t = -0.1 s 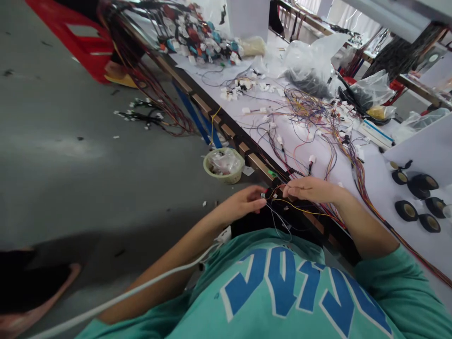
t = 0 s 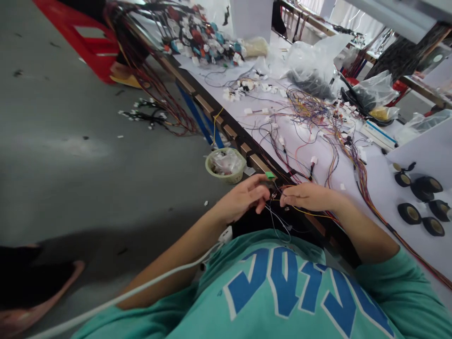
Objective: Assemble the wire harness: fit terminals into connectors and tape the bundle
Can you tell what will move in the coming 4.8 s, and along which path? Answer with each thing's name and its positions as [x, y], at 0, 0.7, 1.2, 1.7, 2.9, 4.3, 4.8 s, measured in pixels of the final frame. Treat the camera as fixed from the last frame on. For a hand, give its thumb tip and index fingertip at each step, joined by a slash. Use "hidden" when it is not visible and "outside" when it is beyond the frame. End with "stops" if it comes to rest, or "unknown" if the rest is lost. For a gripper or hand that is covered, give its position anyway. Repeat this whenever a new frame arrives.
green plastic connector: [270, 175] [254, 182] [252, 181] [253, 181] [263, 186] hidden hidden
multicolored wire harness with white connectors: [309, 195] [307, 182] [307, 188] [307, 185] [307, 186] [309, 184] [309, 182]
left hand: [269, 189]/[268, 186] [261, 173]/[258, 182] [257, 172]/[254, 182] [257, 171]/[255, 183] [271, 176]/[264, 186] [282, 181]/[288, 177] [282, 179]/[285, 172]
right hand: [283, 200]/[283, 209] [282, 199]/[276, 205] [290, 176]/[292, 180] [293, 174]/[295, 177] [290, 175]/[286, 171] [304, 174]/[305, 173] [300, 161]/[295, 167]

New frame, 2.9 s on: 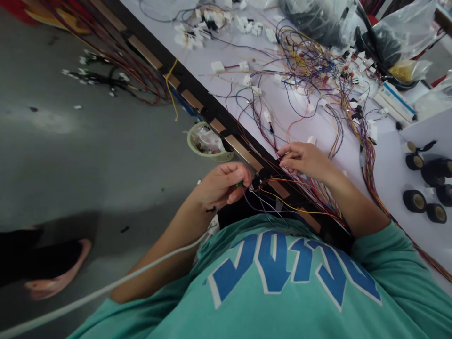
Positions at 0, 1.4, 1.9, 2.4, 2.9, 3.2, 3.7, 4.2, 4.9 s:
green plastic connector: [241, 185] hidden hidden hidden hidden hidden hidden hidden [242, 127]
left hand: [250, 173]/[245, 182] [272, 171]/[279, 163] [271, 169]/[277, 157] [252, 149]/[258, 138] [248, 151]/[255, 142] [245, 149]/[252, 143] [265, 121]/[257, 121] [258, 118]/[257, 125] [254, 111]/[263, 124]
right hand: [282, 164]/[277, 159] [300, 162]/[301, 161] [294, 148]/[287, 154] [302, 138]/[302, 138] [290, 157]/[288, 157] [289, 155]/[289, 160] [288, 156]/[291, 159] [288, 156]/[290, 159] [291, 151]/[296, 156]

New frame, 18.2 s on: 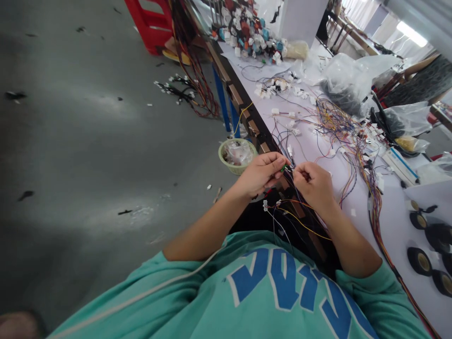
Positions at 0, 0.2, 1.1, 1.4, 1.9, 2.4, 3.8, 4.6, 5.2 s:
green plastic connector: [285, 168] [285, 169] [289, 170] [290, 170] hidden hidden [299, 130] [298, 134] [392, 183]
multicolored wire harness with white connectors: [317, 203] [316, 203] [316, 203] [317, 203] [317, 206] [317, 205] [325, 213] [321, 210] [341, 226]
left hand: [290, 158]/[286, 166] [291, 160]/[287, 167] [294, 163]/[290, 168] [295, 163]/[291, 168] [300, 162]/[297, 167] [298, 165]/[296, 170] [303, 122]/[299, 125] [313, 143]/[315, 150] [361, 205]/[350, 204]
right hand: [298, 175]/[296, 181] [298, 175]/[296, 182] [295, 173]/[294, 180] [296, 173]/[294, 180] [298, 171]/[297, 177] [297, 172]/[297, 178] [312, 167]/[312, 172] [314, 175]/[309, 178] [376, 180]/[371, 179]

